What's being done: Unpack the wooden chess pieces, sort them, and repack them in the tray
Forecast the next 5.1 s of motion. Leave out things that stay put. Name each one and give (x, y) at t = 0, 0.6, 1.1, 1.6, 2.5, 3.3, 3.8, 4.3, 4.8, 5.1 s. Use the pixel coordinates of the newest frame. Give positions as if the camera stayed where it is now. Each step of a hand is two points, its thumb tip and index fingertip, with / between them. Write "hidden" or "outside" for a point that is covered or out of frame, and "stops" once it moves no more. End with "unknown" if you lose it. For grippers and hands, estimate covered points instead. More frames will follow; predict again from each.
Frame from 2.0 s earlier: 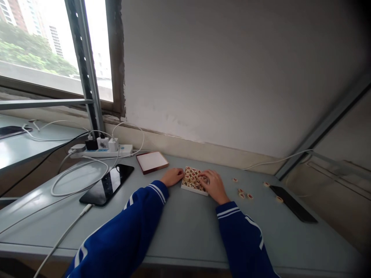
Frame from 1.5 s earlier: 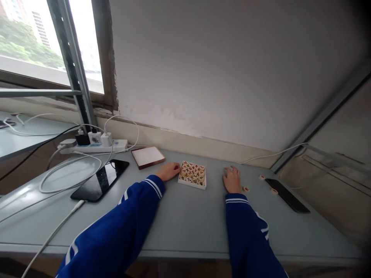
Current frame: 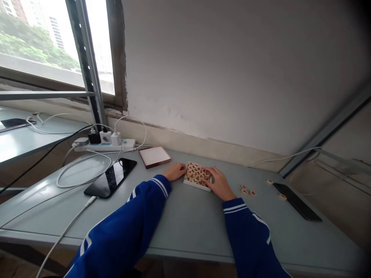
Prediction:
round wooden chess piece: (243, 188) (231, 183) (208, 178) (209, 178) hidden hidden hidden hidden hidden hidden
round wooden chess piece: (245, 192) (245, 192) (245, 192) (245, 192) (242, 191) (189, 175) hidden hidden hidden hidden
round wooden chess piece: (252, 193) (252, 193) (252, 193) (252, 193) (252, 193) (252, 193) (252, 193) (253, 195) (196, 179) (193, 179)
right hand: (206, 177)/(204, 168) (231, 182)/(231, 182) (207, 180)/(208, 177) (209, 178)/(210, 174) (243, 188)/(247, 188) (190, 178)/(190, 173) (226, 180)/(227, 176) (254, 196)/(254, 195) (198, 182)/(197, 174) (196, 182)/(194, 175)

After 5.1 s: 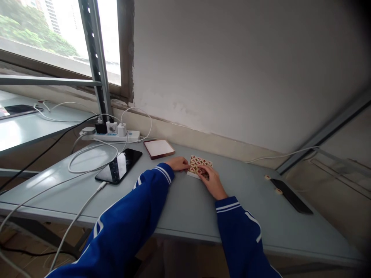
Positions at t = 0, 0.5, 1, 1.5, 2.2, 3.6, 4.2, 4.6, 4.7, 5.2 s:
round wooden chess piece: (278, 191) (278, 191) (278, 191) (273, 190) (213, 169) (211, 172) hidden hidden hidden hidden
round wooden chess piece: (267, 177) (267, 177) (267, 177) (267, 177) (267, 177) (267, 177) (269, 173) (257, 174) (251, 176) (214, 173)
right hand: (200, 173)/(198, 167) (204, 171)/(200, 168) (235, 174)/(234, 169) (271, 190)/(271, 186) (214, 172)/(214, 167) (212, 173)/(208, 170) (265, 176)/(265, 172) (258, 177)/(255, 174) (252, 177)/(249, 176) (213, 174)/(213, 168)

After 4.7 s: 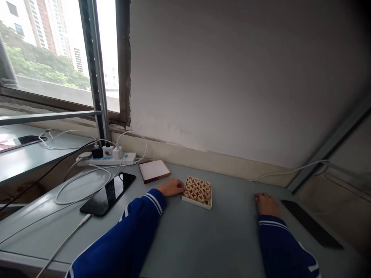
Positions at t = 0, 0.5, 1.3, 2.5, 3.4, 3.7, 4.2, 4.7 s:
printed box lid with red rim: (154, 171) (154, 171) (152, 169) (199, 191) (193, 183) (194, 182) (201, 175) (182, 157)
round wooden chess piece: (257, 197) (209, 198) hidden hidden hidden hidden hidden hidden
left hand: (186, 188)/(182, 194) (186, 188)/(180, 194) (166, 173)/(165, 173) (193, 182)/(189, 173) (187, 179)/(188, 173) (184, 178)/(186, 173) (190, 172)/(186, 158) (182, 166)/(181, 156)
right hand: (258, 198)/(255, 196) (210, 199)/(210, 191) (212, 198)/(213, 202) (207, 188)/(220, 178) (202, 178)/(202, 173) (204, 178)/(207, 174) (218, 177)/(220, 166) (217, 176)/(218, 166)

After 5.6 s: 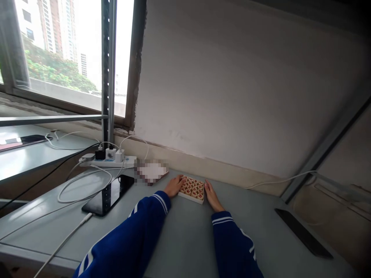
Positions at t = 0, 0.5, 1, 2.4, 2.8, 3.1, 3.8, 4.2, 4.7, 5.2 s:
white square chess tray: (192, 189) (192, 199) stops
round wooden chess piece: hidden hidden (203, 191) (219, 193) (224, 195) hidden hidden hidden hidden hidden
round wooden chess piece: hidden hidden hidden hidden hidden (204, 194) (223, 200) hidden hidden hidden
round wooden chess piece: hidden hidden hidden hidden hidden hidden hidden hidden (204, 201) (226, 202)
left hand: (184, 179)/(183, 176) (182, 180)/(183, 180) (184, 183)/(185, 184) stops
right hand: (206, 184)/(205, 179) (202, 192)/(200, 189) (202, 193)/(203, 192) (218, 191)/(217, 192) (222, 187)/(222, 187) (202, 195)/(202, 196) (221, 199)/(225, 199) (219, 193)/(220, 193) (206, 201)/(207, 199) (227, 202)/(231, 205)

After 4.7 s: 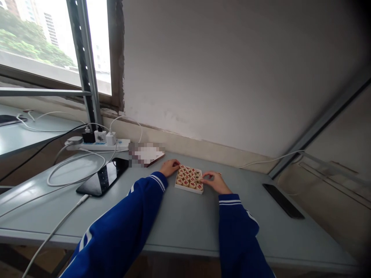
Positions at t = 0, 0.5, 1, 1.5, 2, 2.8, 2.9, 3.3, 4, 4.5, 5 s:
round wooden chess piece: (201, 179) (220, 179) (219, 178) hidden hidden hidden hidden hidden hidden hidden hidden
round wooden chess piece: hidden hidden (198, 185) (221, 187) hidden hidden hidden hidden hidden hidden hidden
round wooden chess piece: hidden hidden hidden hidden hidden hidden (194, 170) (202, 165) hidden hidden hidden
round wooden chess piece: hidden hidden hidden hidden hidden hidden hidden hidden hidden (200, 171) (246, 181)
right hand: (202, 180)/(203, 178) (221, 180)/(224, 183) (197, 188)/(197, 186) (219, 186)/(222, 185) (213, 175)/(211, 169) (211, 171)/(204, 165) (200, 171)/(192, 166) (203, 167)/(202, 163) (212, 172)/(208, 167) (202, 173)/(201, 168) (244, 181)/(241, 178)

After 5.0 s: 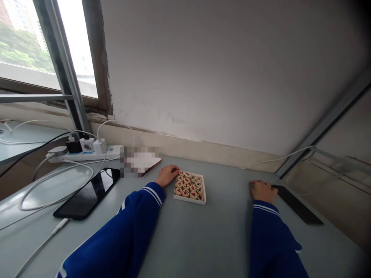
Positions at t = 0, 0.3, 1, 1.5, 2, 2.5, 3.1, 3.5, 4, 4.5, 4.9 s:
round wooden chess piece: hidden (194, 183) (220, 176) (247, 183) hidden hidden hidden hidden hidden hidden hidden
round wooden chess piece: hidden hidden hidden hidden (194, 194) (192, 196) (212, 183) (236, 189) hidden hidden hidden
right hand: (251, 184)/(246, 181) (200, 184)/(194, 180) (220, 178)/(217, 174) (247, 184)/(240, 182) (198, 198)/(194, 192) (197, 198)/(190, 195) (213, 185)/(213, 181) (233, 187)/(236, 181) (260, 190)/(256, 180) (195, 180)/(188, 174) (189, 178)/(190, 174)

